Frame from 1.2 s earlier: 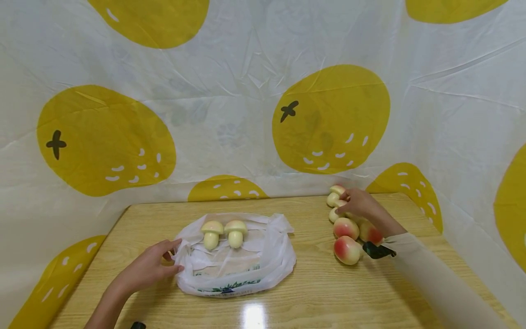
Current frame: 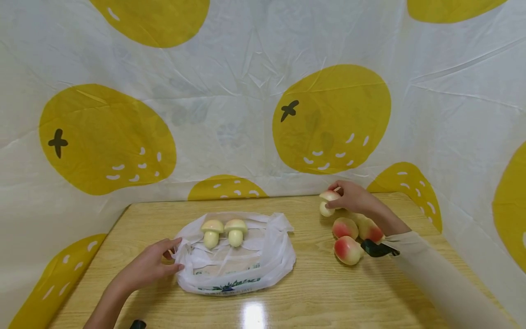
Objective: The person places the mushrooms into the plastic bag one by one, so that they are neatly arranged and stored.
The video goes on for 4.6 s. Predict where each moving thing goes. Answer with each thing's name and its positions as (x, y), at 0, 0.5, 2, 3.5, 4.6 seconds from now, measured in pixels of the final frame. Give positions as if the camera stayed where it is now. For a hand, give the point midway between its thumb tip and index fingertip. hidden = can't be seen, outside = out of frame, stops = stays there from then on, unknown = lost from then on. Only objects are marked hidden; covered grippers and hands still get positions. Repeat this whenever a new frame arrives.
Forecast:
toy mushroom with red-tipped cap: (329, 203) (316, 199) (265, 215) (260, 228) (260, 230)
right hand: (332, 199) (318, 196) (269, 212) (262, 226) (262, 227)

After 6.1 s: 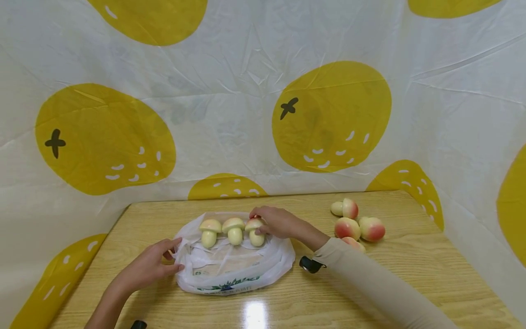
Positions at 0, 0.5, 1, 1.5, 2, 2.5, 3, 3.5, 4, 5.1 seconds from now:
right hand: (258, 227) (255, 226) (259, 227) (248, 224) (239, 232) (257, 219) (292, 205) (317, 199) (335, 197) (351, 206)

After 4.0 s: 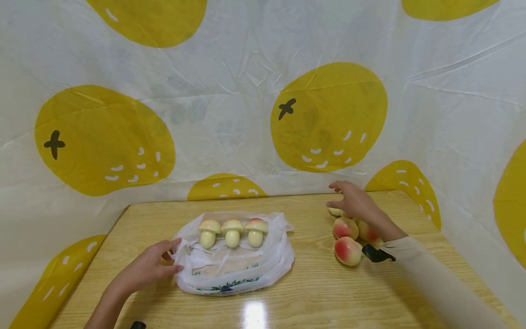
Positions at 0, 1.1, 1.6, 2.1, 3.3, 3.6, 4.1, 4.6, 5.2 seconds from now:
toy mushroom with blush cap: (339, 210) (343, 207) (338, 209) (334, 208) (314, 203) (301, 202) (280, 210) (267, 218) (268, 224)
right hand: (333, 197) (349, 205) (342, 204) (337, 204) (317, 198) (304, 199) (282, 207) (269, 215) (270, 220)

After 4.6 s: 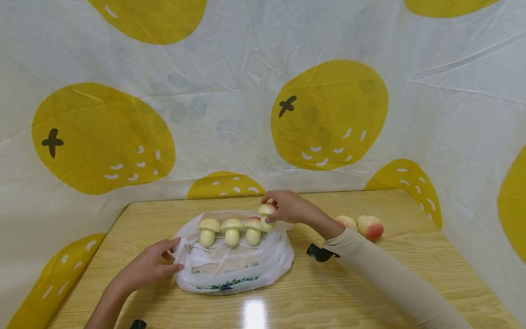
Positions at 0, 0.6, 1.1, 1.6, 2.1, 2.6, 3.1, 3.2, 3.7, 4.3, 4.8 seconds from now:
toy mushroom with blush cap: (267, 217) (268, 222) (262, 218) (262, 219) (266, 225) (268, 225) (261, 221) (261, 221) (256, 219) (251, 230) (269, 230)
right hand: (269, 214) (270, 219) (268, 213) (268, 214) (271, 219) (273, 218) (267, 212) (268, 213) (263, 212) (257, 223) (272, 224)

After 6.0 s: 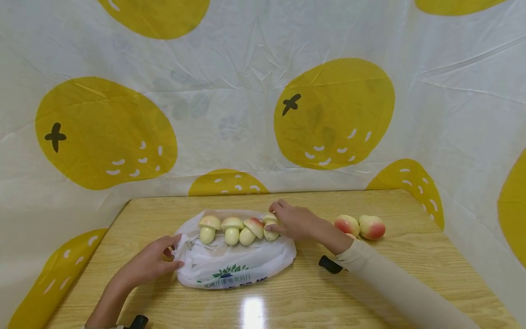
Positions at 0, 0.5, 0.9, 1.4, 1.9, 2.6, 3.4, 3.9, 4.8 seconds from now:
right hand: (273, 222) (275, 228) (266, 229) (260, 229) (256, 224) (250, 222) (232, 231) (252, 219) (313, 215)

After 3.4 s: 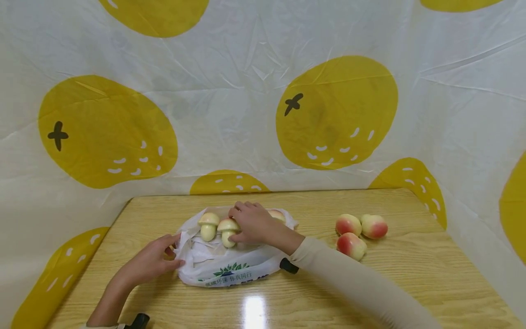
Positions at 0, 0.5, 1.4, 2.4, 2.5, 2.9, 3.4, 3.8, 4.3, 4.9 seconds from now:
toy mushroom with red cap: (348, 226) (348, 226) (348, 226) (348, 226) (348, 226) (348, 227) (343, 223) (342, 219) (339, 217) (337, 217)
right hand: (233, 230) (253, 218) (314, 215) (357, 220) (360, 221) (360, 222) (348, 221) (345, 216) (340, 212) (339, 213)

